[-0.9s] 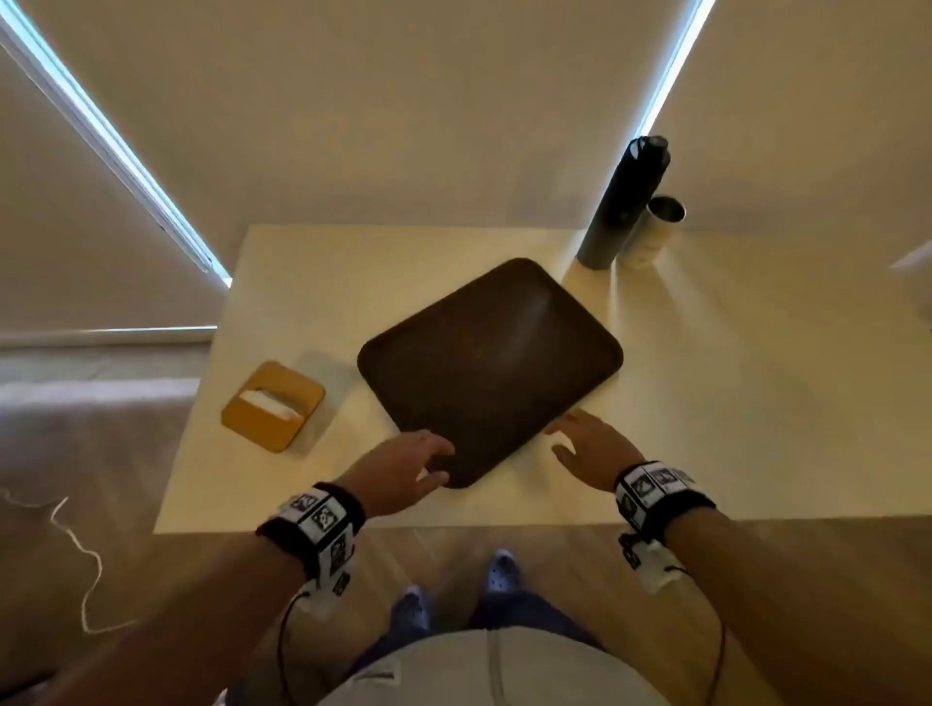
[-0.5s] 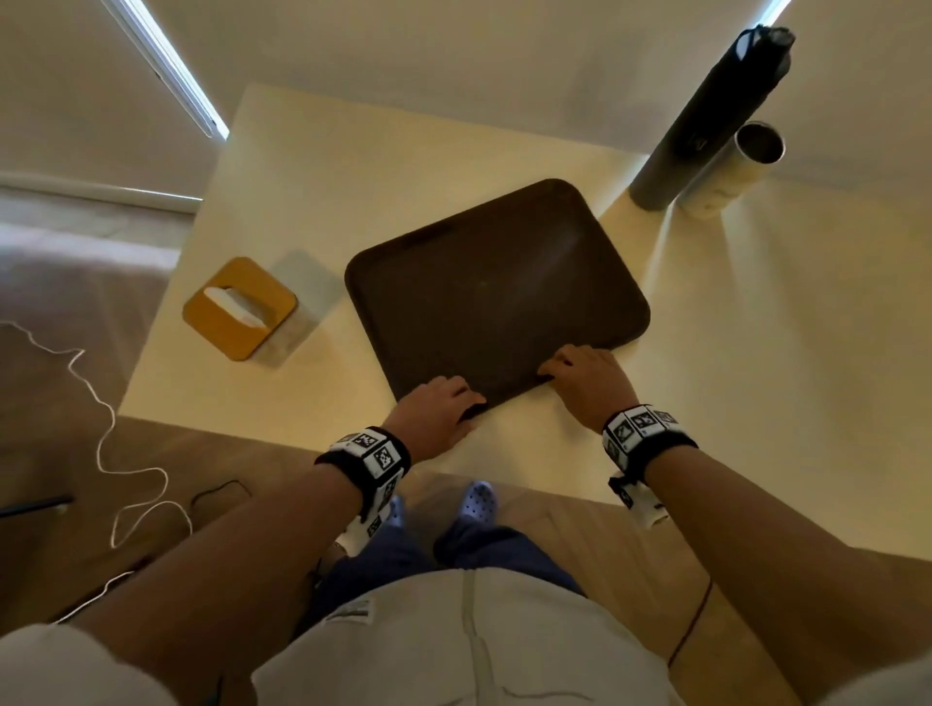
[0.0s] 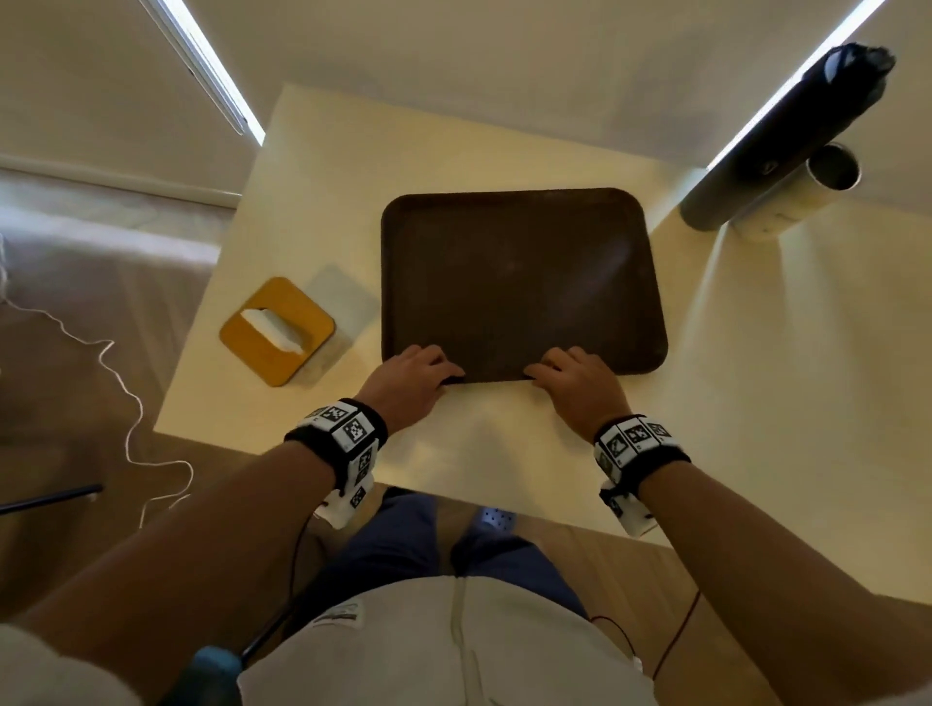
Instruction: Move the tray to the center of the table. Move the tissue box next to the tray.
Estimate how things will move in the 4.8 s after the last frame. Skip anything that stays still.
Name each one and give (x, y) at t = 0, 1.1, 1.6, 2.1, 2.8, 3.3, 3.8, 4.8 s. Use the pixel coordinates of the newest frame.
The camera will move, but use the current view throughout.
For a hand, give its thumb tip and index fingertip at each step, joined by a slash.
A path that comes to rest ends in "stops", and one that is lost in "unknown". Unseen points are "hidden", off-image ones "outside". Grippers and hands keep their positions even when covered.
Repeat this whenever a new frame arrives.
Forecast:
dark brown tray: (521, 284) (514, 224) stops
yellow-topped square tissue box: (277, 330) (277, 330) (277, 330) (277, 330) (277, 330) (278, 300) (292, 166) (313, 121)
left hand: (445, 383)/(459, 367) (422, 294)/(442, 288) (423, 296)/(443, 289) (436, 299)/(444, 275) (260, 377)/(226, 301) (239, 342)/(242, 276) (259, 205)/(256, 144) (278, 152)/(277, 96)
right hand: (549, 388)/(534, 372) (511, 319)/(506, 306) (510, 320)/(507, 305) (487, 311)/(489, 293) (301, 372)/(328, 293) (281, 343)/(308, 284) (297, 212)/(326, 156) (321, 168)/(369, 108)

